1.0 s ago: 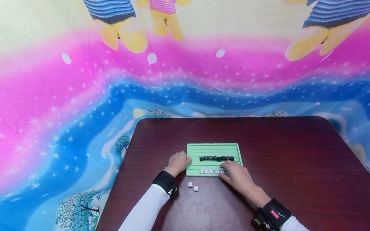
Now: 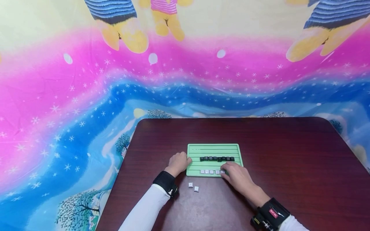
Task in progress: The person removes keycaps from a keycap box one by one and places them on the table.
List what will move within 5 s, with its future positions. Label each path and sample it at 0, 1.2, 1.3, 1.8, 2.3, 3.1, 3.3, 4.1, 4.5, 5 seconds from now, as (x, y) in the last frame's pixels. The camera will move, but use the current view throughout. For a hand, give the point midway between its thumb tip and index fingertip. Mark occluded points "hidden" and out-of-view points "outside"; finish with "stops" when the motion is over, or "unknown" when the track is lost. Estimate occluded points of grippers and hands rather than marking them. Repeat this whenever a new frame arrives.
white keycap: (223, 172) (222, 171) (222, 171) (221, 171) (219, 173) (215, 177) (213, 178) (209, 182) (207, 185) (205, 187)
right hand: (223, 173) (223, 172) (223, 172) (222, 172) (219, 174) (215, 178) (214, 180) (210, 183) (208, 186) (204, 188)

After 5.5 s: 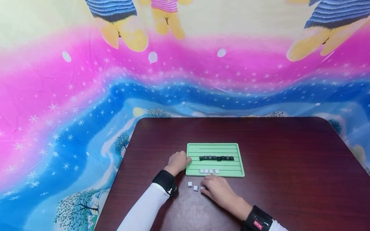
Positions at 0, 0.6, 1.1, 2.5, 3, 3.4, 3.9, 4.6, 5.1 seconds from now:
right hand: (203, 189) (201, 190) (200, 189) (200, 186) (202, 183) (203, 182) (205, 180) (207, 176) (209, 174)

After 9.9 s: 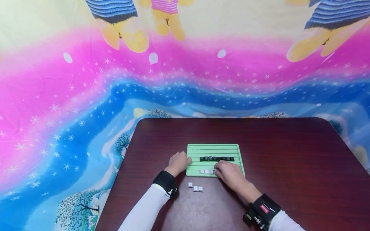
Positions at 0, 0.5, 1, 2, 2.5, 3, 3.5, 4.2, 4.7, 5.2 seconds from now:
white keycap: (216, 170) (216, 170) (214, 171) (211, 176) (209, 178) (208, 181) (207, 184) (205, 188) stops
right hand: (217, 172) (216, 171) (214, 172) (211, 178) (209, 180) (208, 183) (207, 185) (205, 191) stops

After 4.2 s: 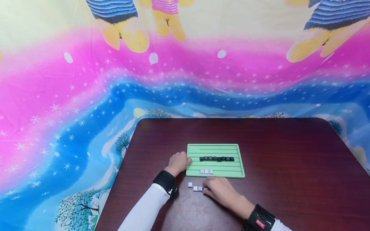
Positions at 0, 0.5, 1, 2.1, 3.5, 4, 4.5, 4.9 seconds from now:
right hand: (205, 191) (205, 191) (205, 190) (205, 188) (208, 178) (210, 176) (210, 174) (211, 173)

